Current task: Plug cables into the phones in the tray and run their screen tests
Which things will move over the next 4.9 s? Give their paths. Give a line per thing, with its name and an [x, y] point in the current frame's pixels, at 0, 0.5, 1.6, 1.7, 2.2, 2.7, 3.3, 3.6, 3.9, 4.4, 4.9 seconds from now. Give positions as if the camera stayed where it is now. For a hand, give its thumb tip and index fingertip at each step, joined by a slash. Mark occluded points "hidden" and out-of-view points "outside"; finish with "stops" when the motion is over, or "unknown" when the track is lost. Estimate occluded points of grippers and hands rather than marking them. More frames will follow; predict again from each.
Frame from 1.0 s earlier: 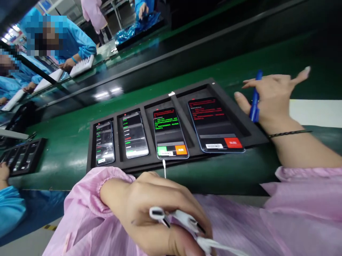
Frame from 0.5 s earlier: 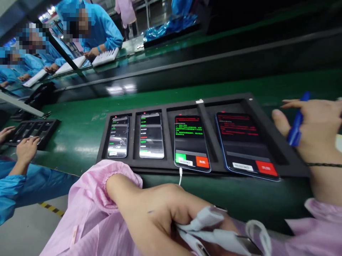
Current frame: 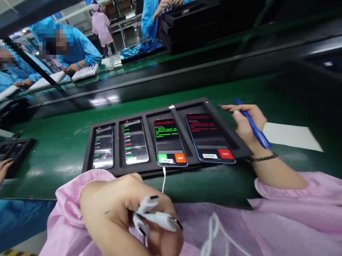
blue pen: [253, 125] [284, 131] [227, 189] [187, 187] [211, 168] [200, 168] [216, 173] [226, 176] [224, 175] [224, 177] [226, 180]
bundle of white cables: [174, 219] [163, 218] [175, 232] [180, 227] [185, 233] [181, 228] [181, 225] [180, 225] [181, 224] [181, 224] [179, 221]
right hand: [232, 112]/[232, 113] [262, 130]/[252, 120] [203, 173]/[191, 160] [168, 177]/[168, 176] [204, 158]/[181, 144] [183, 151]/[175, 143] unknown

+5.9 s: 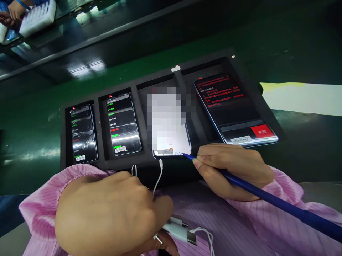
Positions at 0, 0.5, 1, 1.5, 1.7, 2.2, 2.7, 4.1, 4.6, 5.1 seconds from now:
blue pen: [264, 196] [266, 199] [268, 203] [262, 217] [227, 196] [204, 172] [205, 170] [228, 193] [221, 191] [212, 174]
bundle of white cables: [177, 232] [177, 230] [176, 207] [167, 193] [166, 191] [159, 194] [159, 196] [155, 198] [151, 191] [155, 180]
smartphone: [170, 124] [170, 124] [170, 124] [170, 124] [170, 124] [170, 124] [170, 124] [170, 124] [170, 124] [160, 125]
left hand: [163, 240]/[142, 225] [163, 237]/[143, 222] [178, 238]/[153, 205] [157, 177]/[149, 177] [156, 175]/[150, 177] [155, 171]/[151, 176] [155, 171]/[151, 175] [156, 170]/[153, 175] [160, 165]/[152, 167] [159, 167]/[155, 178]
right hand: [194, 158]/[213, 180] [196, 161]/[214, 181] [212, 165]/[221, 180] [215, 176]/[210, 172] [188, 162]/[172, 143] [173, 144]/[171, 124] [176, 139]/[173, 125] [215, 175]/[178, 147] [186, 158]/[184, 157] [178, 157]/[192, 155]

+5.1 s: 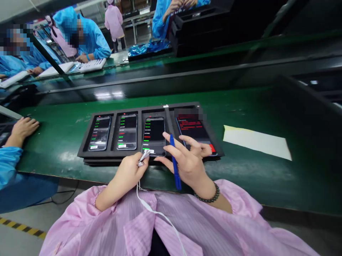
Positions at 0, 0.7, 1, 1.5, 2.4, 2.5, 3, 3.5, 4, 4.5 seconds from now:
blue pen: [175, 162] [228, 115] [216, 116] [211, 119] [212, 120] [211, 121] [215, 121] [220, 116] [222, 114] [216, 115]
bundle of white cables: [142, 167] [185, 174] [187, 171] [190, 168] [183, 167] [183, 166] [185, 164] [177, 173] [172, 198] [157, 200]
left hand: [147, 158]/[143, 166] [199, 169]/[186, 177] [200, 164]/[190, 174] [195, 162]/[189, 173] [190, 163]/[184, 175] [191, 161]/[188, 174] [199, 156]/[190, 172] [184, 168]/[191, 171] [176, 198]/[183, 203] [168, 196]/[162, 193]
right hand: [159, 152]/[165, 148] [207, 105]/[201, 106] [199, 107]/[190, 111] [193, 112]/[187, 115] [195, 112]/[190, 116] [194, 112]/[190, 117] [197, 114]/[196, 120] [205, 107]/[198, 113] [219, 104]/[213, 109] [208, 104]/[207, 110]

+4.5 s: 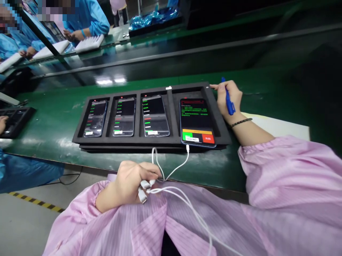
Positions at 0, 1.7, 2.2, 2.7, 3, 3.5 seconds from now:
blue pen: [228, 97] [224, 103] [236, 95] [266, 139] [242, 152] [252, 137]
bundle of white cables: [149, 188] [157, 152] [156, 163] [164, 164] [174, 169] [174, 163]
black foam tray: [143, 117] [153, 123] [144, 117] stops
left hand: [161, 185]/[156, 182] [158, 158]/[158, 171] [156, 188]/[151, 170] [166, 192]/[163, 175] [183, 196]/[173, 181] [187, 174]/[176, 173]
right hand: [219, 83]/[216, 92] [206, 90]/[207, 98] [227, 83]/[223, 89] [234, 143]/[222, 132] [220, 155]/[207, 143] [229, 137]/[217, 136]

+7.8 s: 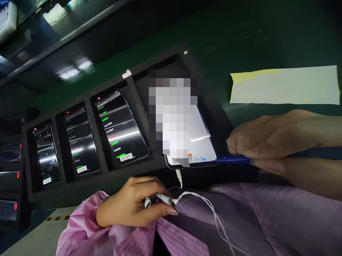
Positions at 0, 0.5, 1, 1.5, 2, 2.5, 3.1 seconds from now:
blue pen: [278, 156] [275, 152] [273, 148] [270, 144] [265, 151] [260, 166] [310, 223]
bundle of white cables: [167, 201] [166, 200] [165, 201] [165, 201] [165, 202] [165, 201] [163, 188]
left hand: [178, 216]/[175, 205] [177, 217]/[174, 205] [178, 217]/[174, 206] [177, 219]/[173, 207] [176, 218]/[172, 206] [177, 217]/[173, 205] [170, 191]/[169, 179]

